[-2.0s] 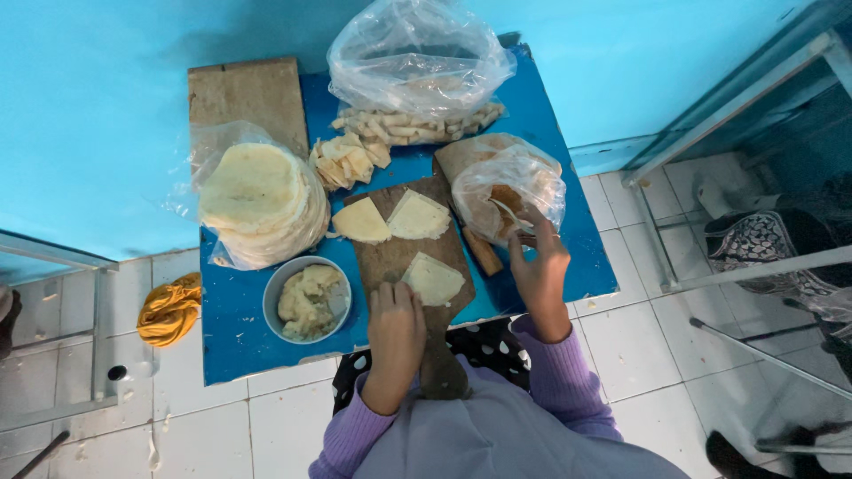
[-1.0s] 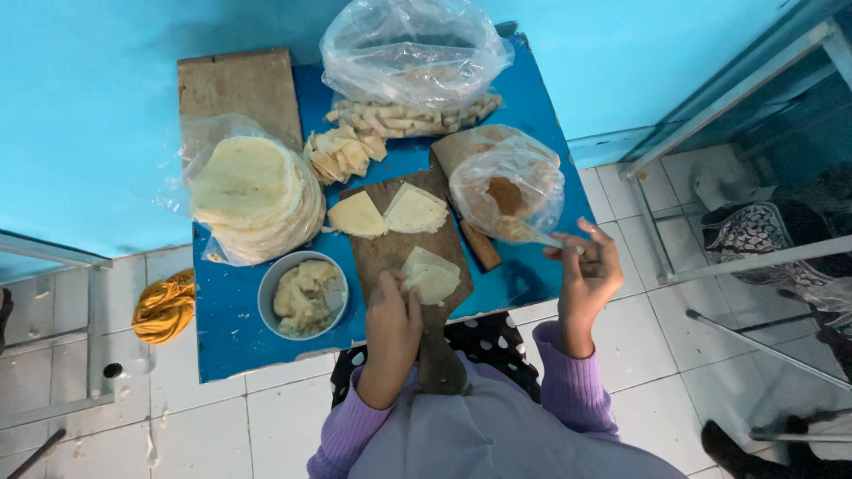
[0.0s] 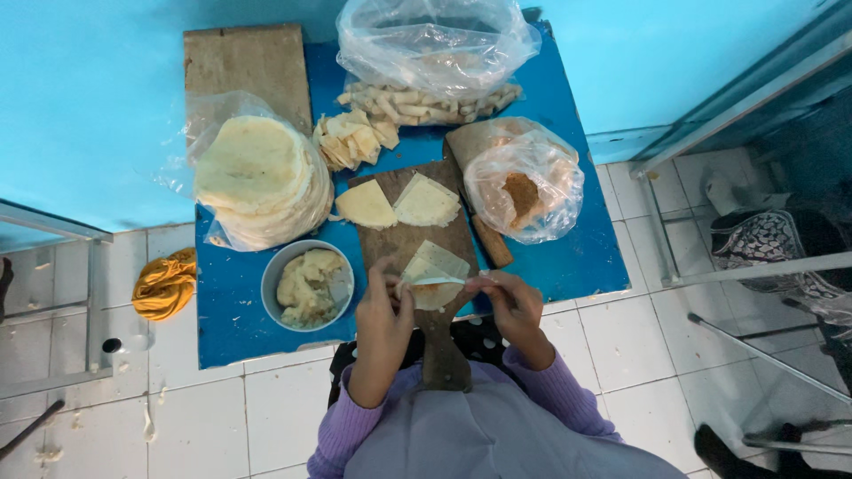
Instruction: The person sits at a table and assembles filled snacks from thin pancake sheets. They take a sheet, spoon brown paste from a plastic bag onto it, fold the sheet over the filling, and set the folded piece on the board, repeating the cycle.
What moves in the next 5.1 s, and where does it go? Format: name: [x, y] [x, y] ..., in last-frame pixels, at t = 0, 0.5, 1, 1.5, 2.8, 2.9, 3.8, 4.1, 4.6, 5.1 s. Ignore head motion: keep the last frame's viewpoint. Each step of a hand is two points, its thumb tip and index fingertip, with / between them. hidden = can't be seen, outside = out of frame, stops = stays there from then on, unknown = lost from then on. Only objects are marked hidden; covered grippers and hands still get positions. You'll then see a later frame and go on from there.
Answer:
clear plastic spoon: [450, 279] [453, 276] [541, 218] [530, 218] stops
left hand: [407, 285]/[392, 259] [421, 290]/[391, 253] [411, 294]/[393, 260] [417, 297]/[416, 285] [421, 313]/[422, 293] [420, 307]/[421, 292] [421, 303]/[417, 291] [417, 295]/[417, 287] [414, 286]/[413, 279] [411, 280]/[410, 269]
right hand: [487, 283]/[486, 274] [490, 278]/[494, 259] [548, 236]/[563, 216] [454, 292]/[462, 263] [438, 307]/[434, 270] [440, 316]/[434, 277] [438, 299]/[430, 276] [438, 286]/[428, 263] stops

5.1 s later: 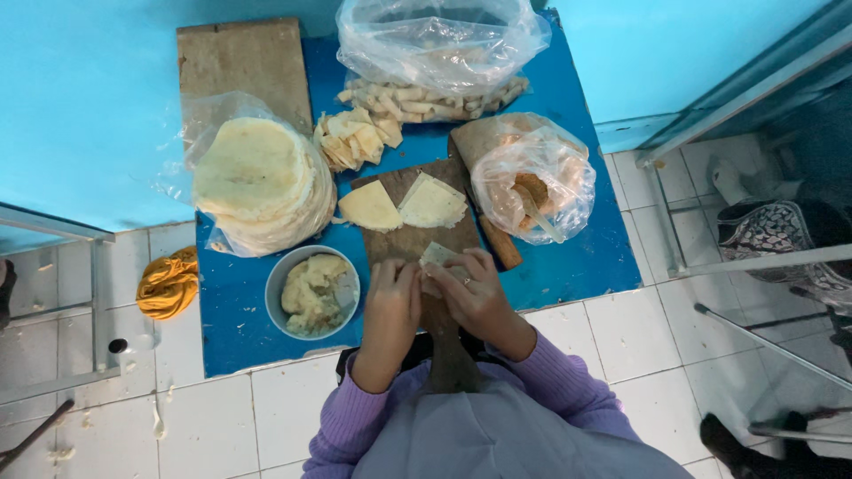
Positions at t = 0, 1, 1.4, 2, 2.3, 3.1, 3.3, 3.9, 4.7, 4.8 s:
clear plastic spoon: [538, 217] [538, 217] [538, 217] [538, 217] [538, 217] [551, 210] [560, 213] [476, 270] [455, 287] [471, 276]
thin pancake wedge: [430, 266] [432, 280] [479, 247] hidden hidden hidden hidden hidden hidden hidden
left hand: [417, 279]/[415, 268] [440, 284]/[431, 272] [432, 282]/[422, 259] [433, 280]/[414, 257] [427, 274]/[414, 264] [418, 278]/[407, 266] [416, 285]/[405, 261] [415, 282]/[405, 262] stops
right hand: [440, 286]/[429, 262] [450, 286]/[448, 237] [488, 255]/[464, 196] [563, 170]/[573, 139] [542, 232]/[567, 204] [551, 217]/[566, 199] [573, 215]/[592, 198] [504, 268]/[516, 248] [481, 303]/[483, 298] [499, 290]/[509, 288]

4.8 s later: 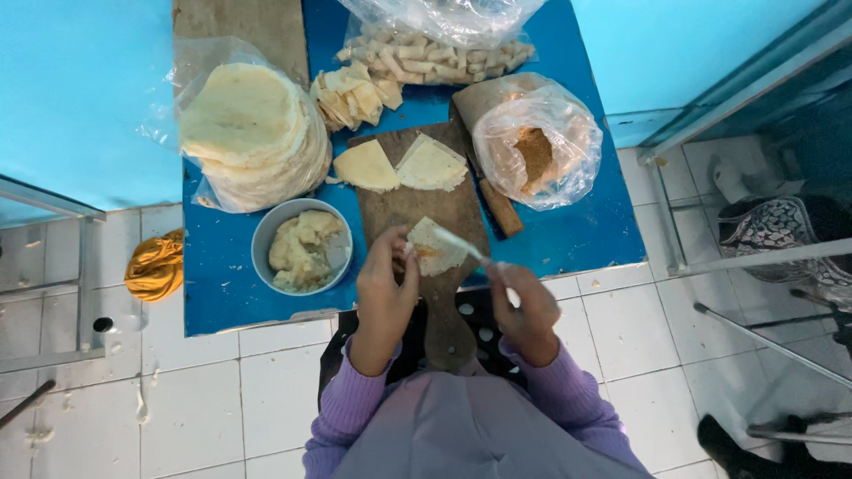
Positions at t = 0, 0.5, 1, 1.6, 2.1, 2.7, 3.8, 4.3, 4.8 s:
clear plastic spoon: [469, 249] [543, 183] stops
thin pancake wedge: [435, 247] [439, 247] [435, 244] [432, 238] [431, 237] [428, 236] [421, 219] [435, 232] [484, 192]
left hand: [413, 254]/[404, 232] [415, 256]/[417, 245] [424, 264]/[429, 252] [425, 264]/[425, 252] [427, 264]/[427, 252] [425, 262]/[423, 250] [413, 226]/[411, 216] [430, 243]/[419, 210] [418, 241]/[407, 214]
right hand: [497, 269]/[508, 265] [491, 240]/[508, 211] [453, 260]/[467, 215] [446, 274]/[448, 235] [443, 270]/[442, 230] [442, 257]/[437, 230] [438, 239]/[426, 210] [448, 236]/[452, 188] [489, 191]/[469, 138]

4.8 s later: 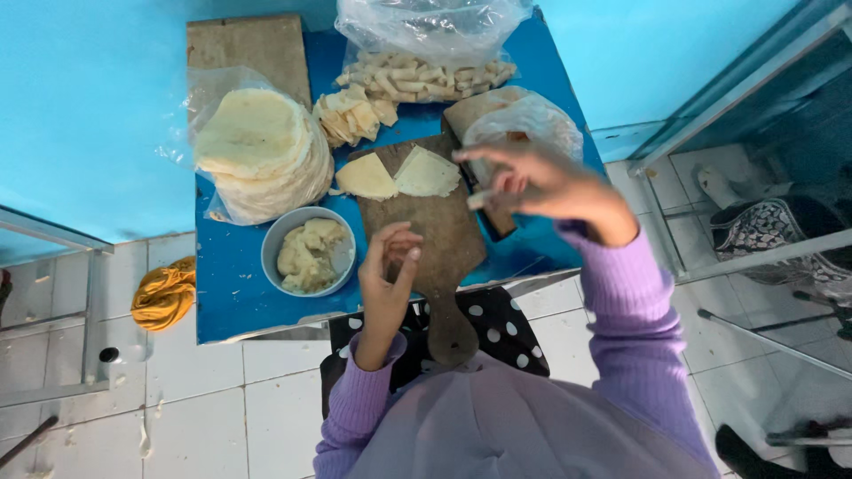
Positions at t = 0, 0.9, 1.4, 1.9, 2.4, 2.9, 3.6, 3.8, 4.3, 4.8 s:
clear plastic spoon: [534, 185] [534, 185] [534, 185] [529, 180] [525, 176] [542, 184] [459, 247] [446, 247] [451, 247] [546, 181]
thin pancake wedge: [426, 174] [427, 173] [426, 202] [435, 234] [435, 234] [434, 241] stops
left hand: [419, 251]/[408, 226] [409, 255]/[409, 240] [403, 255]/[400, 238] [419, 254]/[402, 236] [421, 245]/[409, 247] [415, 251]/[407, 234] [407, 270]/[394, 242] [403, 264]/[390, 240] [405, 264]/[394, 241] [411, 268]/[413, 252]
right hand: [484, 199]/[463, 150] [442, 159]/[430, 112] [435, 195]/[409, 139] [519, 205]/[526, 179] [535, 186]/[541, 167] [563, 191]/[576, 164] [501, 239]/[510, 213] [481, 251]/[493, 221] [489, 248]/[502, 220] [565, 194]/[587, 168]

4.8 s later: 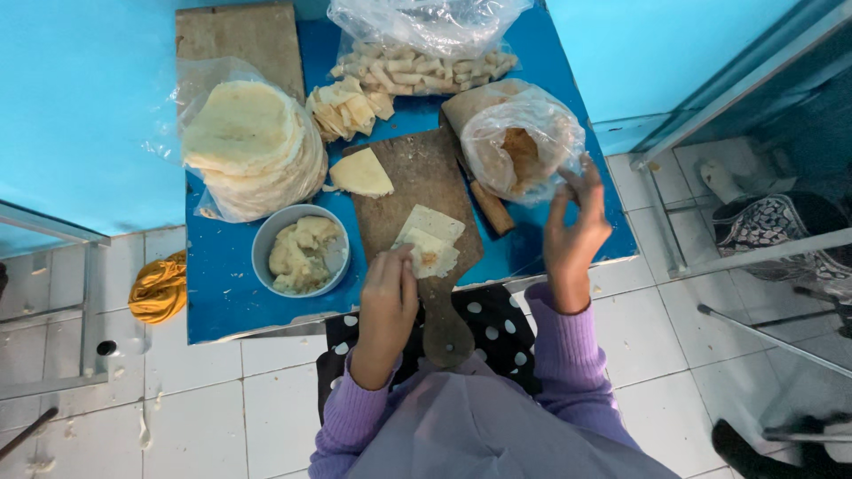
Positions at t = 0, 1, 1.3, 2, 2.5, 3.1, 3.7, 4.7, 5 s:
clear plastic spoon: [546, 177] [527, 184] stops
thin pancake wedge: [429, 241] [429, 236] [429, 233] [426, 236] [421, 231] [421, 229] [417, 225] [425, 229] [431, 241]
left hand: [408, 265]/[410, 249] [421, 265]/[422, 251] [419, 267]/[421, 254] [421, 270]/[420, 258] [418, 260]/[418, 253] [418, 258]/[416, 251] [411, 248]/[411, 241] [424, 244]/[410, 215] [435, 251]/[419, 217]
right hand: [565, 190]/[588, 164] [440, 261]/[450, 223] [430, 274]/[429, 233] [438, 277]/[431, 239] [434, 256]/[425, 225] [432, 253]/[423, 208] [424, 248]/[410, 210] [437, 233]/[447, 181] [442, 248]/[437, 194]

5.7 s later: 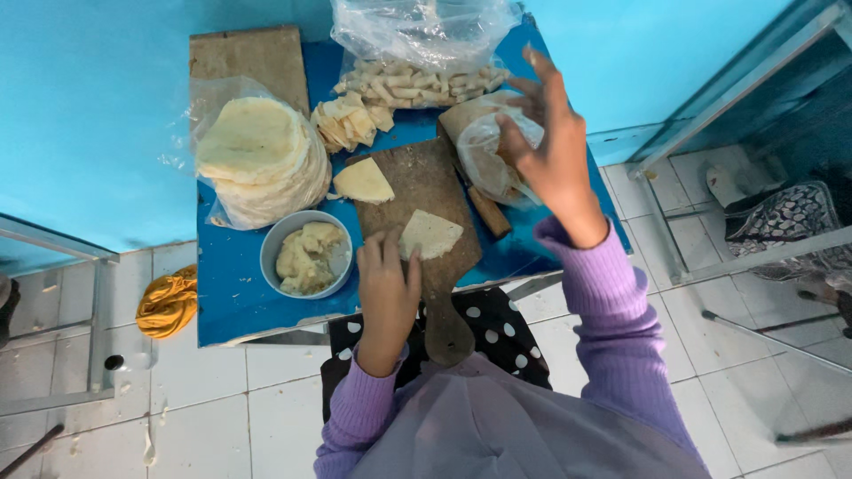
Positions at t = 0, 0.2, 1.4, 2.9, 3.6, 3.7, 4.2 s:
clear plastic spoon: [520, 186] [520, 186] [545, 183] [524, 186] stops
thin pancake wedge: [430, 236] [430, 236] [425, 255] [431, 253] [427, 250] [421, 246] [419, 245]
left hand: [416, 253]/[399, 231] [414, 254]/[396, 247] [401, 266]/[387, 240] [412, 268]/[409, 250] [421, 271]/[421, 257] stops
right hand: [504, 116]/[534, 55] [527, 168]/[541, 142] [584, 191]/[590, 181] [474, 246]/[482, 221] [439, 262]/[450, 215] [435, 263]/[443, 220] [445, 279]/[422, 248]

